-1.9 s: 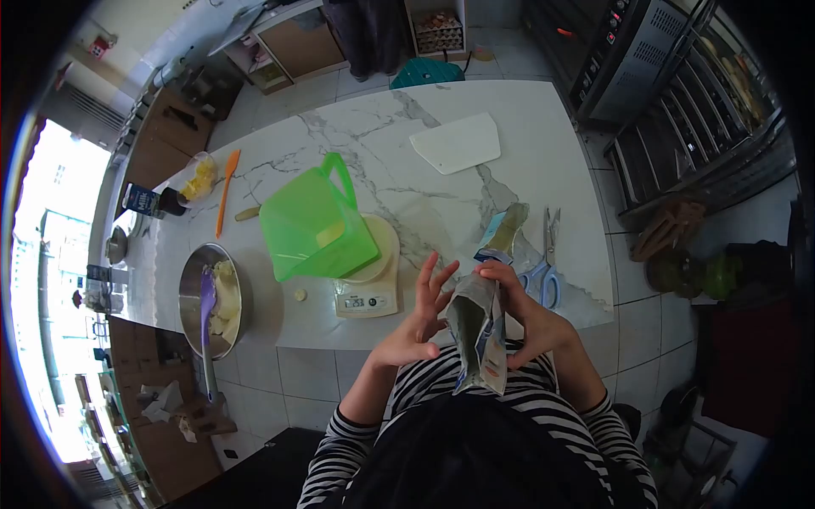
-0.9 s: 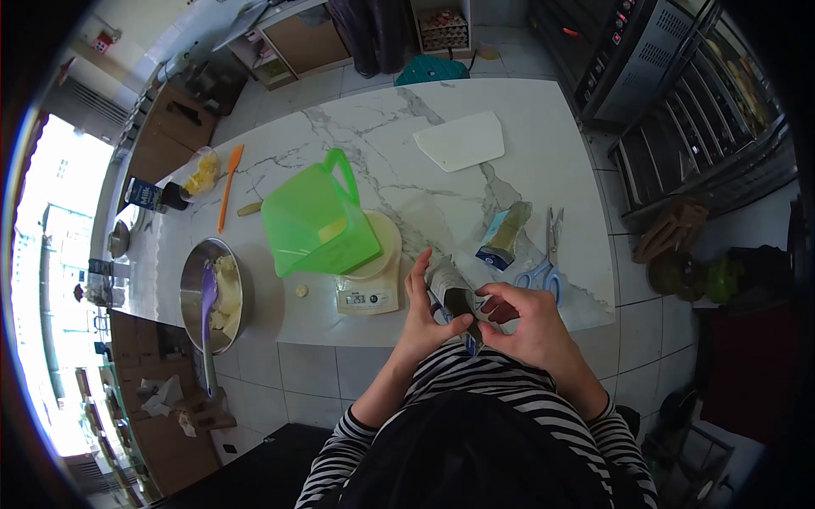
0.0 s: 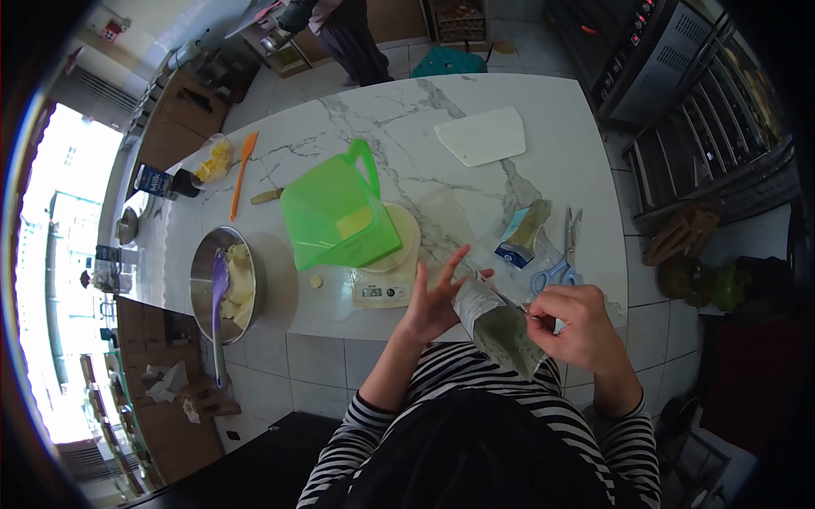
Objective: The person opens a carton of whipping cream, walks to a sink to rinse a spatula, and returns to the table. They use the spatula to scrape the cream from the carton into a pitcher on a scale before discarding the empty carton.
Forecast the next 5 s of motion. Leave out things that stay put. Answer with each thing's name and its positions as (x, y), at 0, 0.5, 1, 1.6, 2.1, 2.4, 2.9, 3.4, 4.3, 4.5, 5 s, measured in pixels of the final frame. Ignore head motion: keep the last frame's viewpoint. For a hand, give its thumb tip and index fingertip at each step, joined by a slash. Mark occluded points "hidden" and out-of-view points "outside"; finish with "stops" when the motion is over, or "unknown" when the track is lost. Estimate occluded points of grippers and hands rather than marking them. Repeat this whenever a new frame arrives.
whipping cream carton: (497, 324) (465, 324) (504, 349) (664, 432) (723, 330) (738, 364) (739, 420) (739, 436) hidden hidden hidden
left hand: (415, 260)/(463, 246) (435, 260)/(495, 281) (492, 293)/(529, 321) (664, 377)/(662, 386) (727, 318)/(726, 340) (753, 341)/(742, 359) (755, 405)/(738, 417) (752, 425)/(737, 435) unknown
right hand: (533, 320)/(540, 314) (488, 312)/(484, 299) (539, 347)/(542, 335) (701, 442)/(710, 432) (708, 428)/(706, 425) (657, 466)/(646, 459) (740, 439)/(734, 443) unknown

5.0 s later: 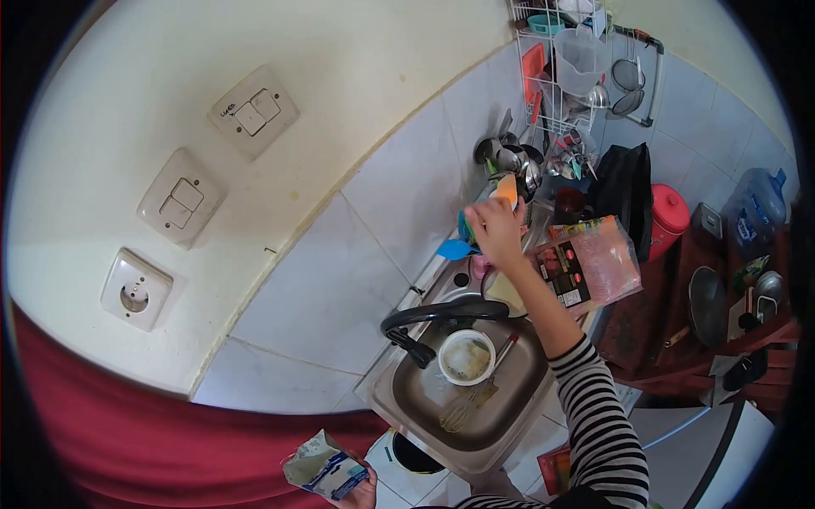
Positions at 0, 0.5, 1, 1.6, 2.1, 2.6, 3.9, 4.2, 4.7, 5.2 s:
whipping cream carton: (325, 467) (321, 475) (319, 471) outside outside hidden hidden hidden hidden hidden
blue spatula with clear handle: (471, 215) (457, 217) (525, 171) outside hidden hidden hidden hidden hidden hidden
left hand: (317, 479)/(333, 454) (313, 487)/(329, 462) (309, 482)/(327, 457) (424, 504)/(467, 508) outside unknown
right hand: (467, 215)/(471, 211) (456, 204)/(448, 198) (589, 136)/(590, 125) outside unknown

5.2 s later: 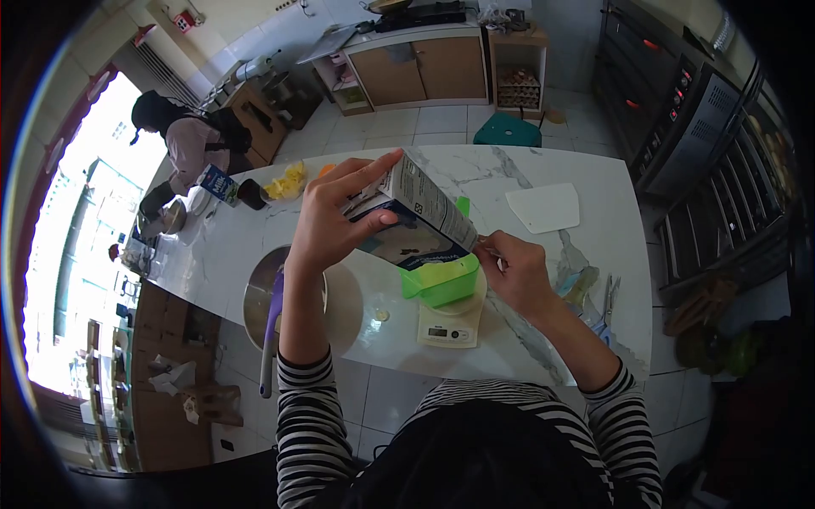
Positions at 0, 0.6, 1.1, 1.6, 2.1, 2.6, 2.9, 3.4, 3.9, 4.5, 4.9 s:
whipping cream carton: (410, 216) (420, 218) (416, 216) (360, 206) (359, 200) (354, 202) (347, 202) (335, 217) (346, 218) (348, 216) (339, 211)
blue spatula with clear handle: (480, 238) (491, 260) (494, 255) (462, 235) (434, 232) (457, 238) (462, 236) (438, 243) (441, 246) (449, 249) (463, 243)
left hand: (408, 220)/(393, 147) (412, 226)/(396, 146) (412, 214)/(400, 140) (289, 186)/(314, 152) (286, 183)/(312, 135) (279, 193)/(302, 140) (272, 193)/(296, 139) (241, 219)/(292, 145) (258, 217)/(314, 153) (265, 229)/(317, 157) (258, 228)/(308, 154)
right hand: (477, 248)/(487, 248) (525, 278)/(537, 278) (507, 268)/(516, 268) (526, 267)/(538, 268) (468, 259)/(465, 242) (522, 296)/(524, 276) (525, 293)/(525, 272) (487, 285)/(493, 273) (481, 274)/(495, 273) (503, 264)/(511, 262) (526, 264)/(532, 258)

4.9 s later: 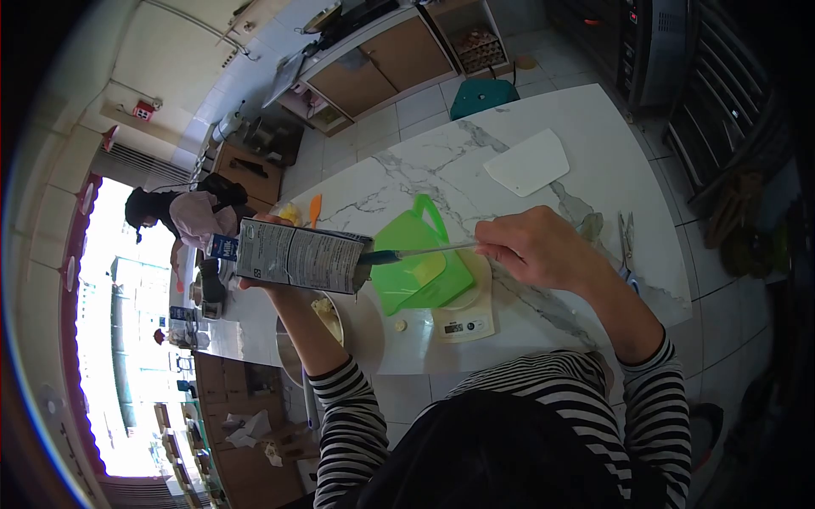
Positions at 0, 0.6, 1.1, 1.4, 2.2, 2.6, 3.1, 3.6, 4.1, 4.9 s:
whipping cream carton: (303, 256) (308, 252) (305, 255) (304, 245) (316, 228) (314, 222) (312, 226) (313, 231) (305, 245) (312, 234)
blue spatula with clear handle: (407, 253) (394, 259) (423, 262) (391, 245) (387, 220) (370, 200) (378, 226) (389, 233) (390, 245) (416, 236)
left hand: (238, 297)/(260, 215) (244, 298)/(257, 215) (247, 304)/(257, 220) (233, 277)/(255, 212) (238, 245)/(256, 208) (243, 226)/(271, 200) (244, 229)/(273, 209) (239, 248)/(264, 213) (238, 276)/(260, 220) (248, 261)/(263, 204)
right hand: (484, 251)/(489, 243) (455, 270)/(464, 266) (496, 251)/(506, 243) (470, 259)/(478, 251) (442, 248)/(431, 227) (435, 232)/(422, 209) (456, 249)/(446, 226) (454, 249)/(438, 228) (468, 262)/(452, 240) (454, 246)/(462, 247)

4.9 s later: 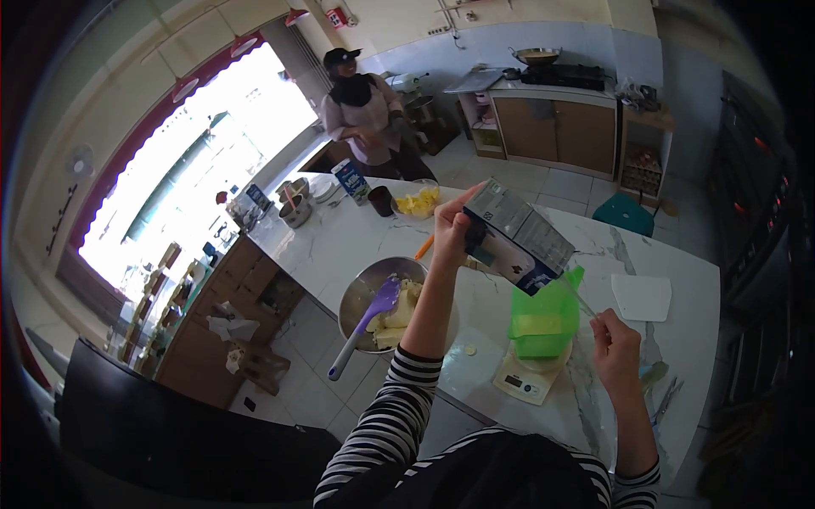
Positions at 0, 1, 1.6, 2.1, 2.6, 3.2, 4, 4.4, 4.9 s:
whipping cream carton: (516, 238) (513, 248) (520, 254) (528, 258) (531, 261) (526, 262) (520, 258) (479, 253) (492, 264)
blue spatula with clear handle: (576, 295) (576, 305) (579, 314) (586, 300) (584, 310) (589, 311) (580, 305) (558, 290) (547, 297)
left hand: (459, 217)/(482, 182) (462, 223)/(493, 192) (471, 232)/(501, 200) (480, 240)/(509, 202) (489, 242)/(514, 205) (484, 243)/(513, 201) (459, 243)/(486, 205) (404, 236)/(464, 196) (434, 238)/(487, 207)
right hand: (595, 320)/(600, 325) (598, 329)/(604, 333) (595, 334)/(603, 345) (586, 308)/(591, 310) (580, 316)/(584, 311) (591, 315)/(599, 316) (603, 318)/(611, 321) (581, 327)/(587, 309) (561, 324)/(565, 316)

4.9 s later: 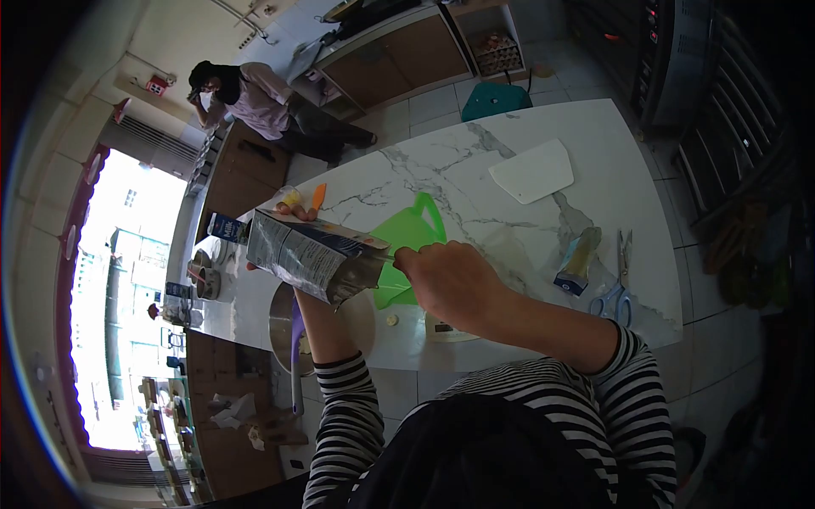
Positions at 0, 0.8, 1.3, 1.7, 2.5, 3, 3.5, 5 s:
whipping cream carton: (316, 256) (316, 244) (307, 240) (309, 231) (335, 220) (323, 230) (320, 229) (332, 228)
blue spatula with clear handle: (379, 256) (395, 249) (411, 252) (384, 248) (402, 226) (403, 243) (412, 252) (440, 253)
left hand: (249, 271)/(280, 210) (243, 282)/(281, 197) (236, 264)/(278, 198) (238, 254)/(277, 190) (266, 233)/(297, 186) (252, 250)/(285, 191) (250, 249)/(278, 193) (261, 244)/(286, 192)
right hand: (413, 272)/(413, 261) (471, 255)/(464, 247) (488, 253)/(480, 237) (454, 261)/(428, 237) (439, 248)/(413, 218) (476, 280)/(456, 245) (491, 283)/(461, 248) (502, 266)/(504, 266)

